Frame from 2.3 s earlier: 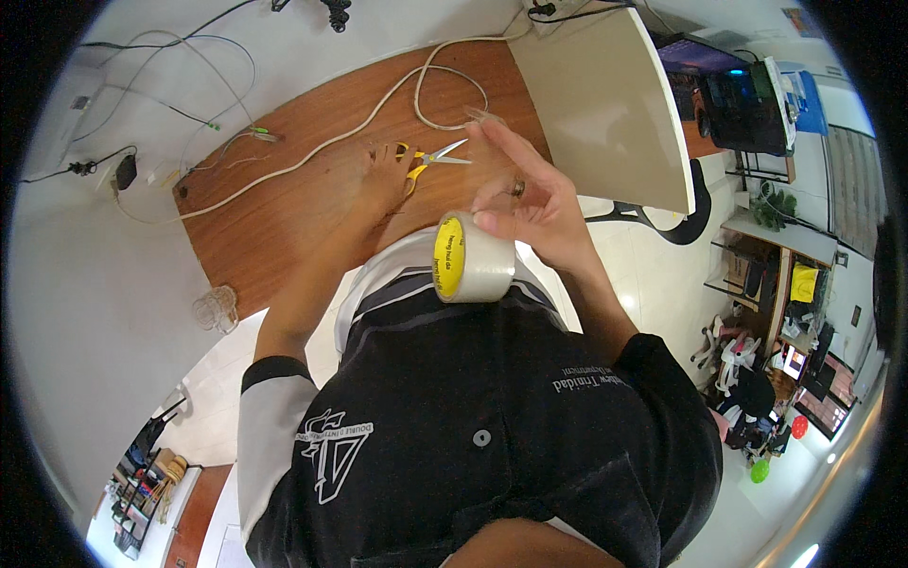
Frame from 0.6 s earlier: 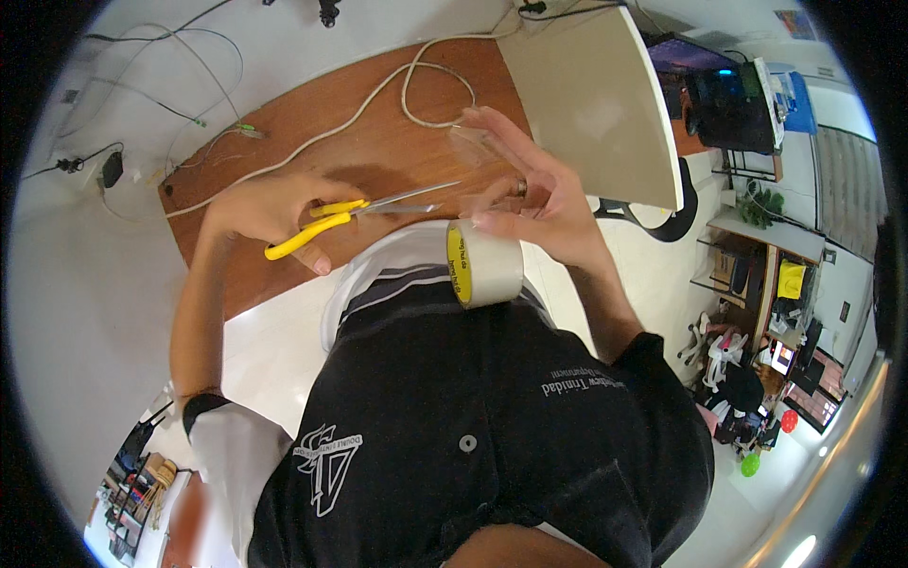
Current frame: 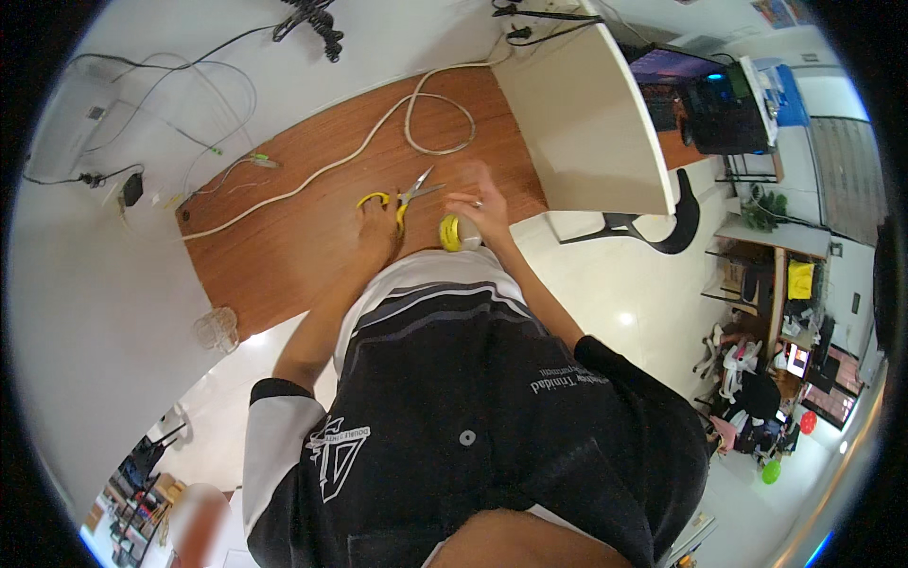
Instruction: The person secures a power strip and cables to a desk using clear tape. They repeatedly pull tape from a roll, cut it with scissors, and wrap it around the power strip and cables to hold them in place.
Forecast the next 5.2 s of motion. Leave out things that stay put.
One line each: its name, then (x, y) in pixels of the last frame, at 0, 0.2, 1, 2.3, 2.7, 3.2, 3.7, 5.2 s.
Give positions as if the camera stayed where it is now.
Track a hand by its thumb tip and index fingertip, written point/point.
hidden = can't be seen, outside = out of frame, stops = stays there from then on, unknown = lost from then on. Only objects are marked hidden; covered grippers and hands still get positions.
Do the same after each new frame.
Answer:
yellow-handled scissors: (404, 199) (405, 199) (447, 171) stops
roll of clear tape: (458, 233) (462, 213) stops
strip of clear tape: (477, 175) (505, 175) (537, 182) outside outside outside outside outside
left hand: (391, 220)/(392, 190) (394, 225)/(397, 199) (514, 142)/(533, 164) outside outside outside outside outside
right hand: (458, 204)/(479, 164) (488, 192)/(507, 164) (563, 231)/(574, 189) outside/(601, 12) outside outside outside outside/(577, 6)

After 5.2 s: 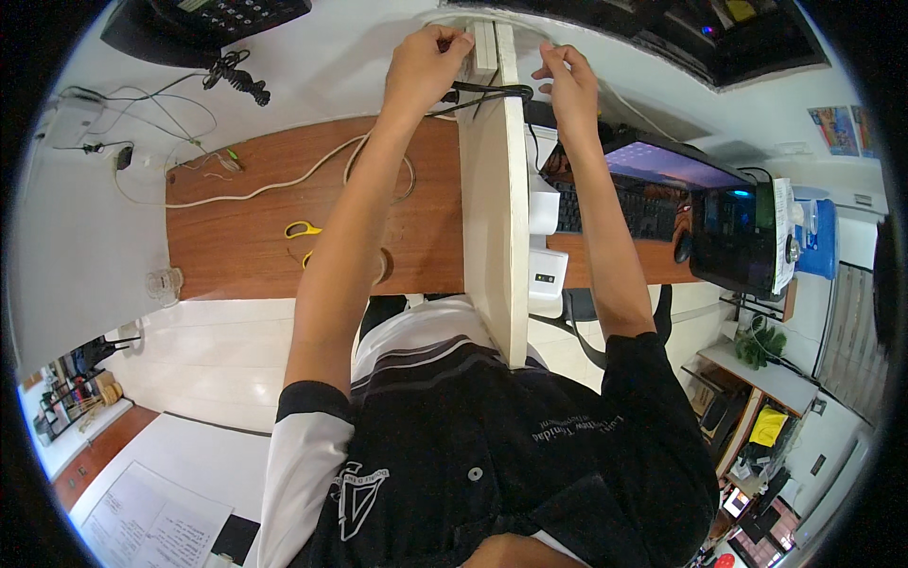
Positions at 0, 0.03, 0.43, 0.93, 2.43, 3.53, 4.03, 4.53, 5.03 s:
strip of clear tape: (499, 51) (499, 52) (496, 47) (458, 46) (474, 49) (454, 55) (483, 49) (477, 48) (475, 44)
left hand: (470, 37)/(460, 40) (470, 37)/(460, 40) (462, 31)/(444, 29) (435, 64)/(424, 43) (451, 49)/(432, 41) (471, 56)/(448, 48) (473, 60)/(451, 47) (468, 36)/(442, 40) (477, 26)/(448, 45)
right hand: (543, 46)/(543, 64) (543, 46)/(543, 65) (542, 41)/(540, 57) (476, 59)/(477, 57) (505, 51)/(493, 52) (461, 75)/(452, 54) (499, 49)/(496, 34) (490, 49)/(489, 42) (486, 21)/(488, 35)

